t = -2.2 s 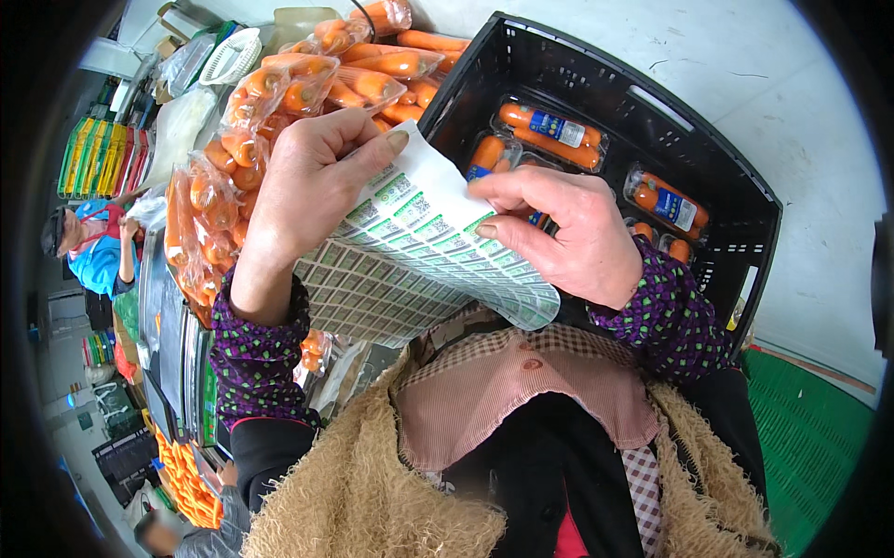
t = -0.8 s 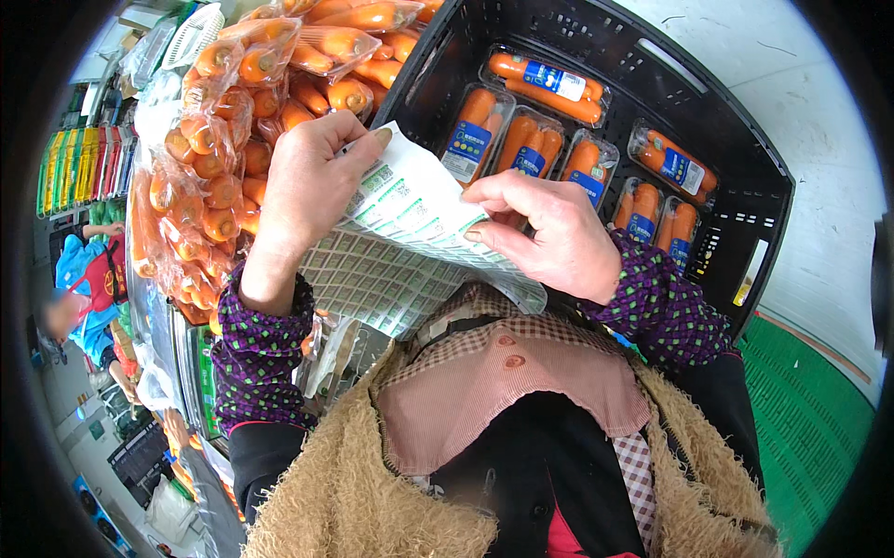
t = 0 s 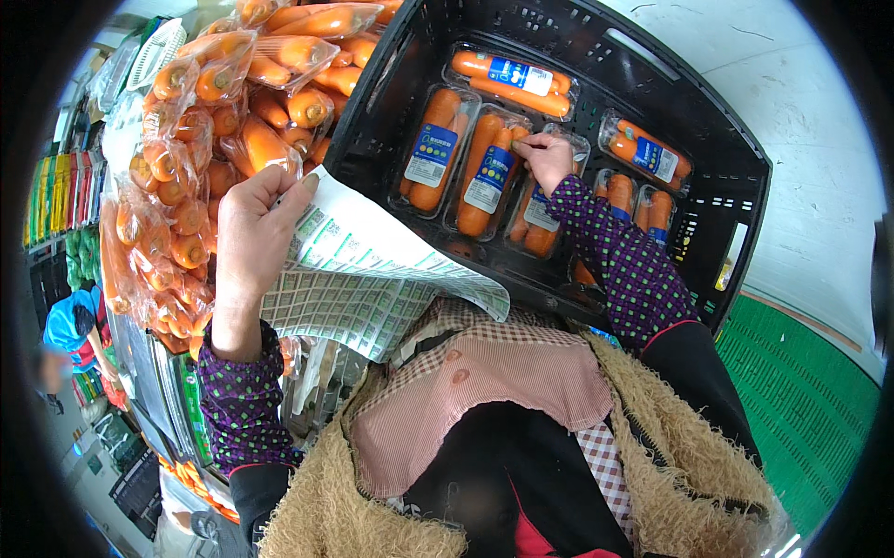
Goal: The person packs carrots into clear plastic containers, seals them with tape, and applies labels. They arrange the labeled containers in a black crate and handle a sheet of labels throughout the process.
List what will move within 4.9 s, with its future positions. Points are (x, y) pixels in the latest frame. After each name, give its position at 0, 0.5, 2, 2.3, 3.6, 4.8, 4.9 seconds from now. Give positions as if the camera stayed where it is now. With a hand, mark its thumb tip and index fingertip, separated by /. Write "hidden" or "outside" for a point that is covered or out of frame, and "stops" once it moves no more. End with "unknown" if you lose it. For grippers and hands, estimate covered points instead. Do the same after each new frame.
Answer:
sheet of small green stickers: (366, 272) (348, 273) hidden hidden (368, 407) (562, 369) (580, 376)
small green sticker: hidden (423, 251) hidden hidden hidden (530, 124) (512, 120)
right hand: (516, 143)/(520, 143) (435, 256)/(423, 235) (417, 194)/(410, 180) (435, 203)/(414, 206) (338, 274)/(326, 261) (535, 130)/(530, 125) (521, 125)/(514, 119)

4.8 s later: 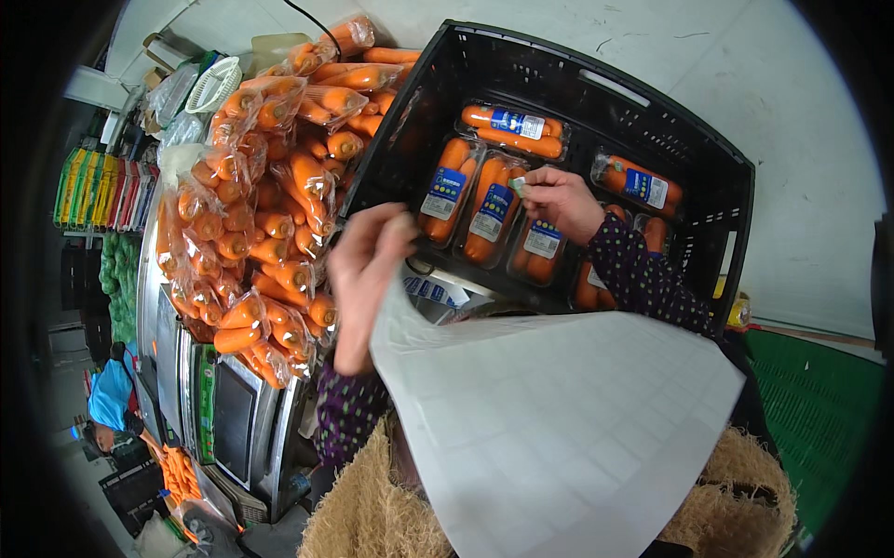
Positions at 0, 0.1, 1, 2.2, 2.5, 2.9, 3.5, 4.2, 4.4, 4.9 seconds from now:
sheet of small green stickers: (545, 412) (562, 419) (376, 357) stops
clear pack of carrots: (263, 105) (263, 105) (263, 105) (263, 105) (260, 101) (484, 74) (473, 131) (460, 122) stops
clear pack of carrots: hidden hidden hidden (173, 239) (194, 221) (175, 220) (246, 136) (218, 200) (230, 196) (244, 183)
clear pack of carrots: hidden hidden hidden hidden hidden hidden hidden (208, 169) (208, 169) (230, 155)
clear pack of carrots: hidden hidden hidden hidden hidden hidden hidden (234, 119) (234, 119) (263, 127)
clear pack of carrots: hidden hidden hidden hidden hidden hidden hidden (259, 66) (270, 88) (271, 108)
small green sticker: (518, 184) (499, 183) (471, 166) hidden hidden hidden hidden hidden hidden hidden
left hand: (394, 230)/(394, 216) (458, 213)/(451, 201) (414, 187)/(392, 169) (162, 250)/(143, 250) (179, 214)/(164, 211) (132, 239)/(138, 216) (257, 183)/(209, 148) (180, 195)/(171, 228) (196, 179)/(190, 201) (204, 172)/(201, 171)
right hand: (523, 189)/(519, 185) (507, 186)/(501, 181) (476, 169)/(478, 173) (292, 79)/(319, 75) (224, 113)/(235, 93) (473, 100)/(475, 88) (464, 142)/(476, 143) (237, 48)/(258, 57) (239, 81)/(258, 75) (239, 104)/(252, 92)

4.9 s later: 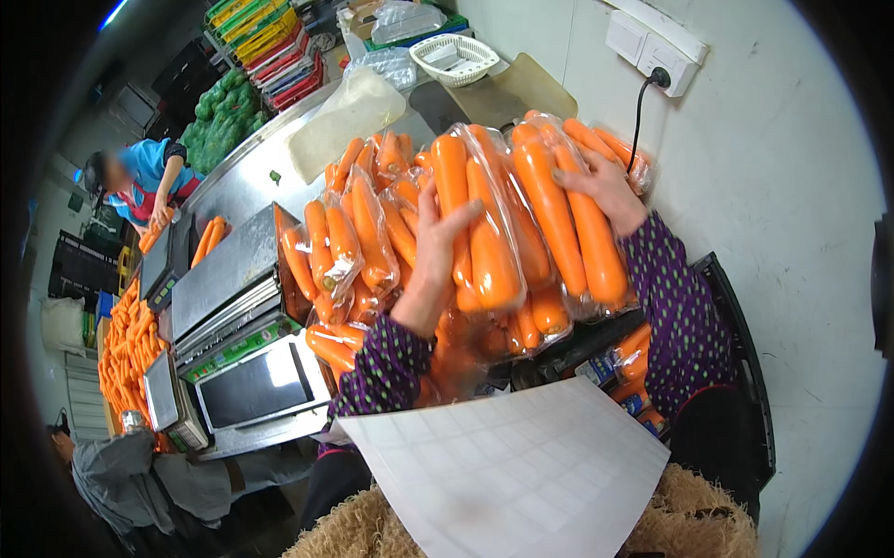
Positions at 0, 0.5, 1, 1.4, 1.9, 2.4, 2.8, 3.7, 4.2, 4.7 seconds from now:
clear pack of carrots: (475, 223) (592, 304) (668, 371) (652, 350) (649, 360) (656, 361) (660, 364) (662, 365) (660, 364) (669, 373)
clear pack of carrots: (517, 216) (679, 310) (684, 396) (669, 397) (668, 392) (667, 390) (672, 404) (677, 401) stops
clear pack of carrots: (556, 216) (692, 338) (687, 416) (685, 406) (679, 412) (675, 410) (683, 436) (682, 432) (681, 433) (703, 417)
clear pack of carrots: (584, 216) (705, 359) (677, 431) (665, 431) (699, 459) stops
left hand: (480, 202)/(452, 173) (646, 281)/(644, 248) (699, 374)/(687, 341) (683, 358)/(681, 311) (676, 368)/(674, 326) (674, 395)/(691, 350) (668, 415)/(699, 380) (638, 431)/(676, 419) (634, 429)/(670, 407) (657, 382)/(674, 348)
right hand: (559, 172)/(557, 157) (736, 323)/(714, 297) (710, 419)/(700, 408) (669, 421)/(694, 427) (706, 438)/(730, 441) (670, 405)/(691, 417) (682, 433)/(702, 438) (691, 440)/(707, 436) (692, 443)/(708, 432) (699, 396)/(712, 380)

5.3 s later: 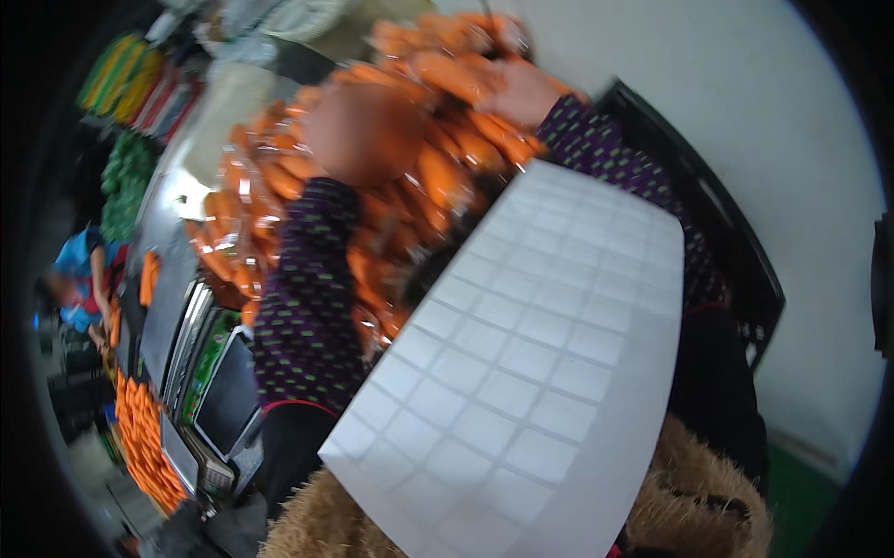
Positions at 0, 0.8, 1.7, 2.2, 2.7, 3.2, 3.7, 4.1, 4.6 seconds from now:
clear pack of carrots: (458, 80) (574, 275) (570, 278) (577, 294) stops
clear pack of carrots: (370, 105) (597, 120) (638, 332) (642, 347) (647, 371) stops
strip of blue labels: hidden hidden hidden (457, 305) (450, 298) (523, 328) (533, 354) (547, 321) (543, 355)
blue product label: hidden hidden hidden hidden hidden (534, 331) (539, 353) (567, 271) (559, 272)
left hand: (359, 100)/(334, 98) (533, 88)/(560, 58) (610, 332)/(604, 313) (478, 346)/(472, 341) (436, 273)/(433, 267) (529, 360)/(528, 347) (525, 366)/(528, 347) (540, 342)/(534, 329) (524, 358)/(520, 362)
right hand: (475, 112)/(475, 76) (608, 290)/(616, 261) (640, 362)/(647, 343) (697, 354)/(682, 330) (540, 417)/(535, 394) (558, 367)/(556, 341) (557, 362)/(547, 339) (599, 259)/(589, 241) (554, 264)/(544, 234)

